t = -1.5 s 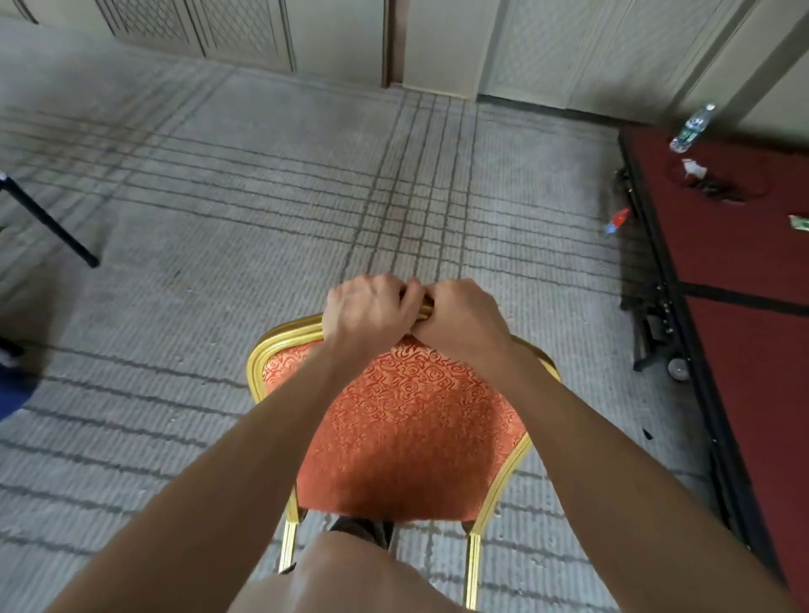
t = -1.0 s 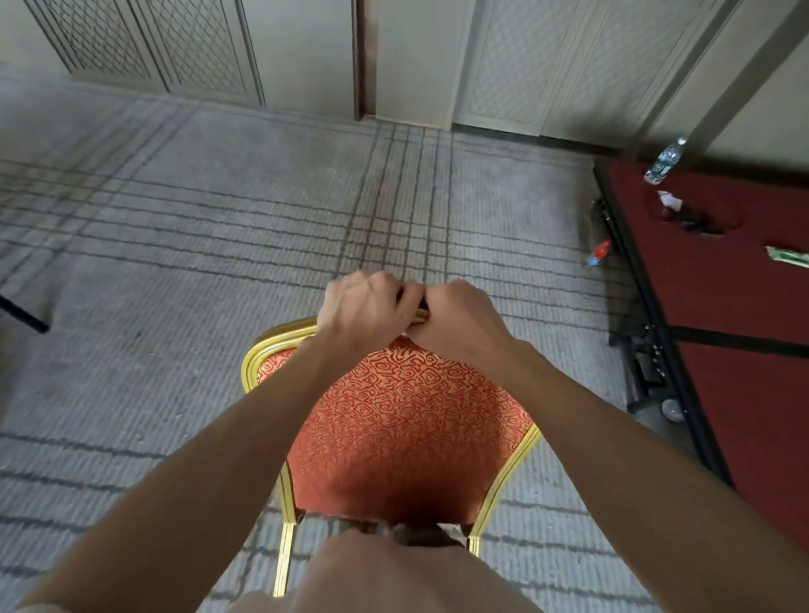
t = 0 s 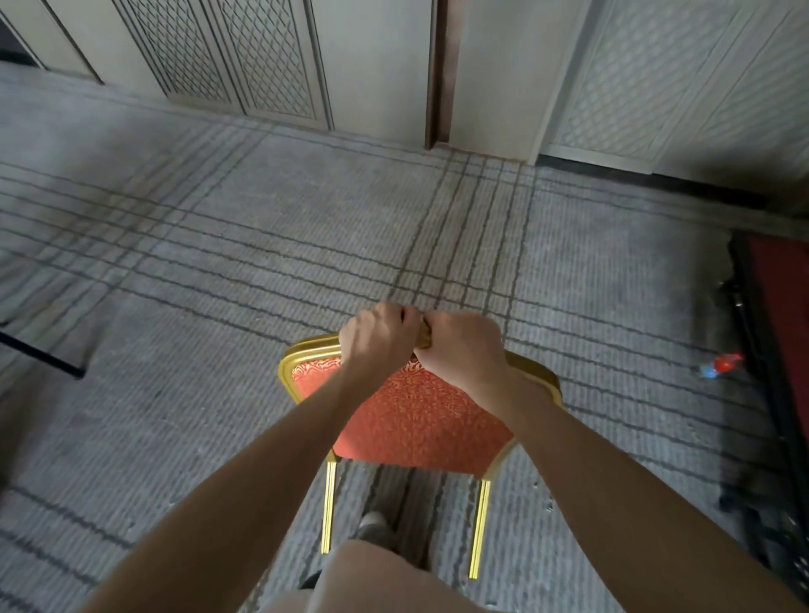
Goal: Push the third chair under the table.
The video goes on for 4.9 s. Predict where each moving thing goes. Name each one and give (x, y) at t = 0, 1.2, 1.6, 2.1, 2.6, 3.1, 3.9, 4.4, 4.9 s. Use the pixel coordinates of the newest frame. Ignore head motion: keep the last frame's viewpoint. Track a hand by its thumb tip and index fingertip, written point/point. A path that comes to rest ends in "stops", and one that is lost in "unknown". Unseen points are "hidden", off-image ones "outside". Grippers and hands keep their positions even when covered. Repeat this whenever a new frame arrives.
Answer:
orange chair with gold frame: (417, 417) (409, 133) (379, 106) (349, 103) (294, 88) (208, 60) (89, 60) (38, 59) outside
left hand: (400, 336)/(393, 340) (391, 72)/(387, 90) (349, 62)/(350, 79) (303, 59)/(304, 84) (243, 44)/(243, 61) (145, 14)/(152, 28) (27, 36)/(39, 52) outside outside
right hand: (418, 328)/(429, 338) (395, 99)/(402, 92) (357, 83)/(359, 78) (312, 73)/(315, 76) (250, 51)/(259, 54) (160, 28)/(166, 31) (48, 47)/(47, 53) outside outside

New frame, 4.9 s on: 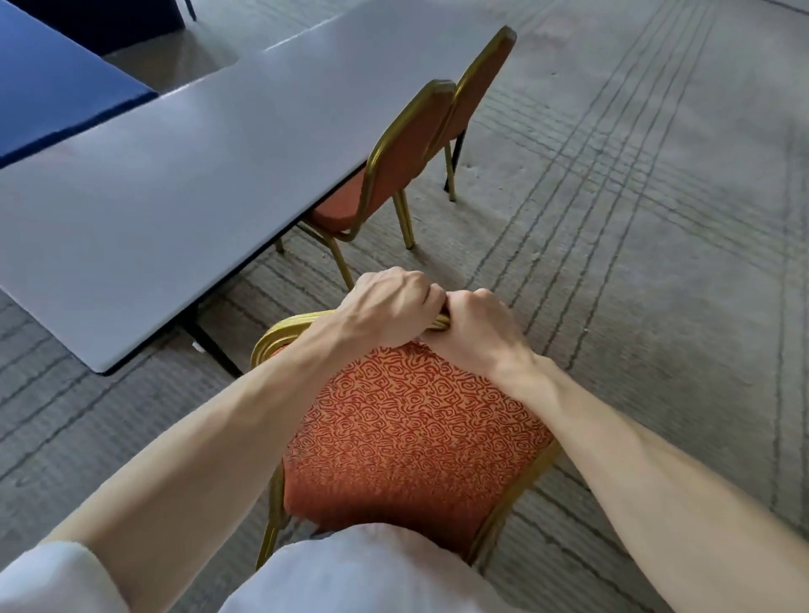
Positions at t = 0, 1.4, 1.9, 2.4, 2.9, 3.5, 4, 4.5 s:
orange chair with gold frame: (411, 436) (379, 300) (377, 287) (366, 275) (352, 265) (337, 266) (305, 268) (300, 257)
left hand: (435, 282)/(408, 308) (359, 194)/(371, 228) (345, 183)/(357, 223) (318, 165)/(327, 207) (299, 143)/(310, 184) (313, 171)/(325, 209) (271, 182)/(284, 208) (267, 173)/(279, 202)
right hand: (414, 320)/(434, 316) (377, 227)/(375, 225) (368, 217)/(366, 212) (348, 200)/(347, 192) (318, 168)/(330, 171) (336, 201)/(330, 198) (301, 205)/(303, 202) (294, 195)/(296, 202)

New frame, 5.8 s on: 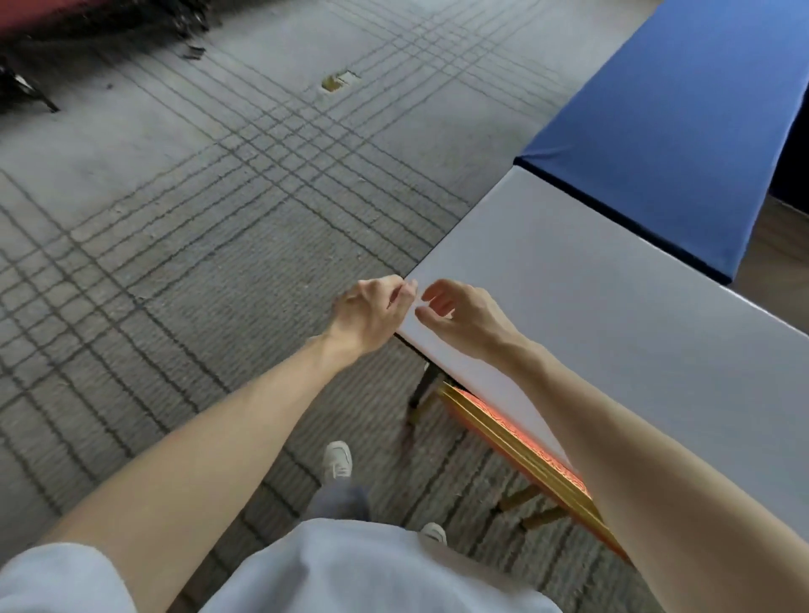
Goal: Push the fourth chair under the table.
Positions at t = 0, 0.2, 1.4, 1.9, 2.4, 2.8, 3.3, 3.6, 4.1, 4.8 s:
left hand: (412, 282)/(399, 307) (312, 196)/(315, 221) outside outside outside outside outside outside outside outside
right hand: (417, 306)/(422, 302) (342, 227)/(349, 223) outside outside outside outside outside outside outside outside

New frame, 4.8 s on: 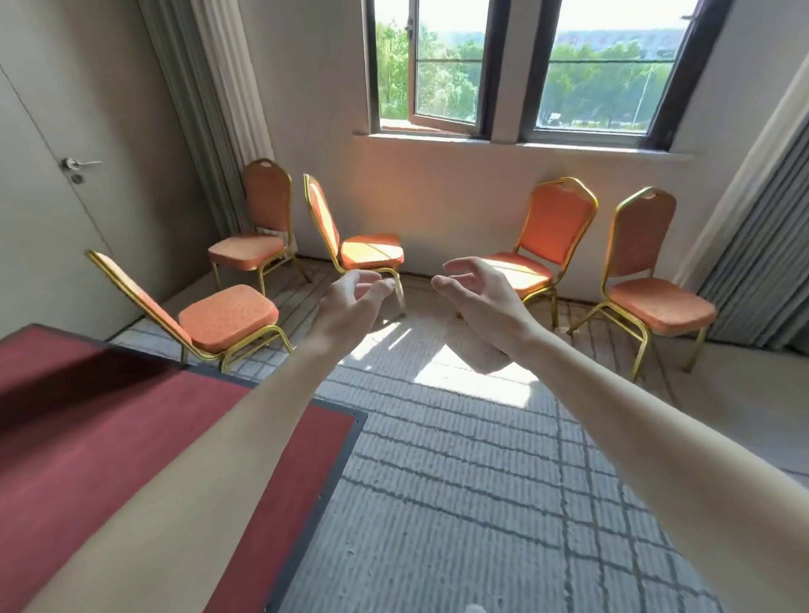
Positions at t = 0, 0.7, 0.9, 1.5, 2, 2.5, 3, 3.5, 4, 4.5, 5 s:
orange chair with gold frame: (202, 322) (202, 322) (202, 322) (202, 322) (202, 322) (202, 322) (202, 322) (192, 325) (184, 338) (196, 331) (217, 309)
left hand: (389, 277)/(385, 276) (364, 165)/(360, 169) (334, 155)/(331, 161) (267, 143)/(265, 148) (195, 149)/(193, 155) (113, 152)/(109, 159) (61, 190)/(62, 205) (83, 223)/(92, 225) (85, 240)/(89, 242) (86, 234)/(89, 245) (127, 205)/(121, 216)
right hand: (435, 275)/(442, 266) (399, 160)/(400, 159) (365, 151)/(365, 149) (296, 134)/(293, 134) (225, 138)/(220, 139) (130, 137)/(122, 141) (54, 184)/(42, 189) (36, 195)/(27, 205) (34, 202)/(26, 212) (68, 221)/(75, 228) (119, 222)/(128, 218)

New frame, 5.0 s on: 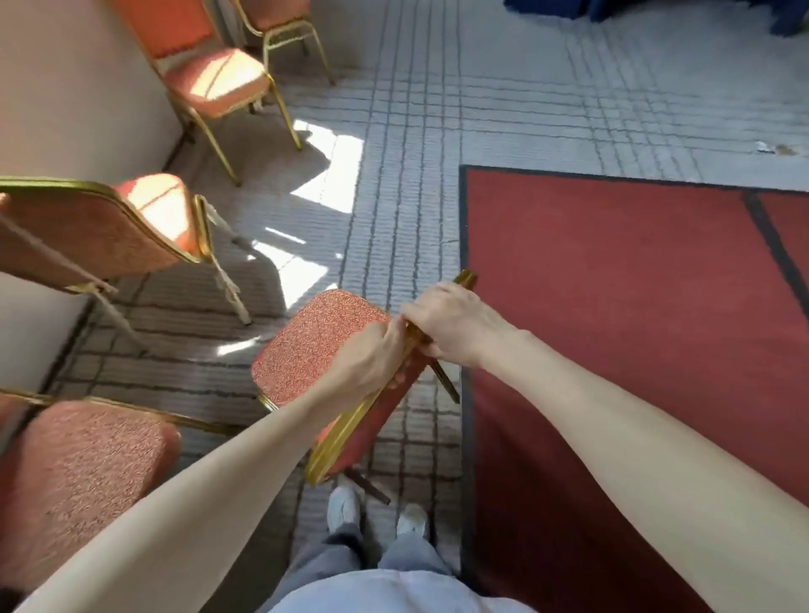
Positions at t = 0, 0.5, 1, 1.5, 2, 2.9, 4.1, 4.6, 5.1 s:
orange chair with gold frame: (354, 373) (325, 386) (322, 333) (335, 281) (353, 201) (376, 145) (460, 80) (505, 77) (529, 67)
left hand: (400, 310)/(405, 359) (223, 262)/(217, 307) (209, 151)/(196, 188) (265, 62)/(248, 86) outside/(287, 6) outside outside outside outside
right hand: (428, 347)/(415, 324) (260, 305)/(256, 289) (218, 188)/(232, 182) (266, 100)/(275, 100) (305, 25)/(315, 26) outside outside outside outside

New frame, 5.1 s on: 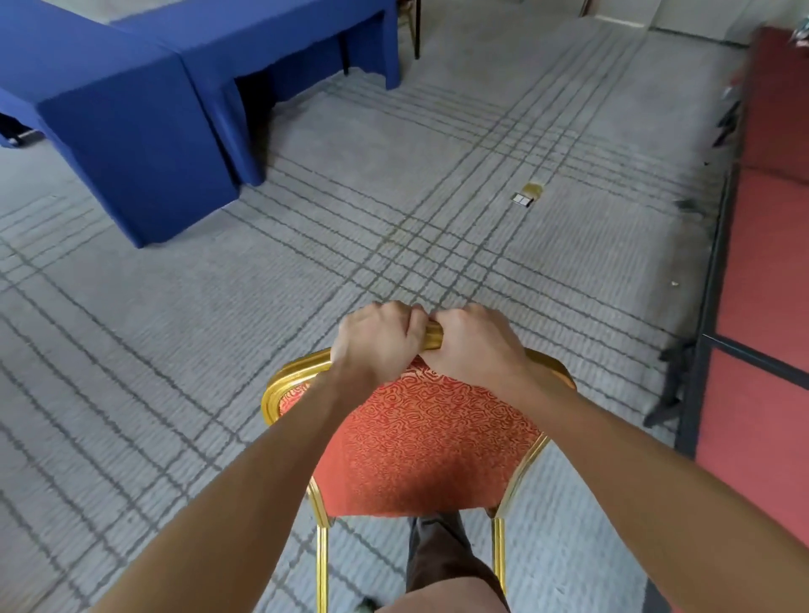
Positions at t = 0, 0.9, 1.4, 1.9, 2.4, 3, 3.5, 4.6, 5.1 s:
orange chair with gold frame: (417, 442) (472, 185) (483, 119) (488, 85) (504, 40) (499, 19) outside outside outside
left hand: (417, 303)/(409, 324) (477, 121)/(461, 145) (498, 62)/(485, 85) (494, 35)/(488, 45) outside/(494, 11) outside/(493, 2) outside outside outside
right hand: (417, 335)/(441, 345) (474, 147)/(485, 154) (492, 84)/(500, 89) (496, 49)/(503, 52) (502, 8)/(510, 9) (502, 6)/(505, 7) outside outside outside

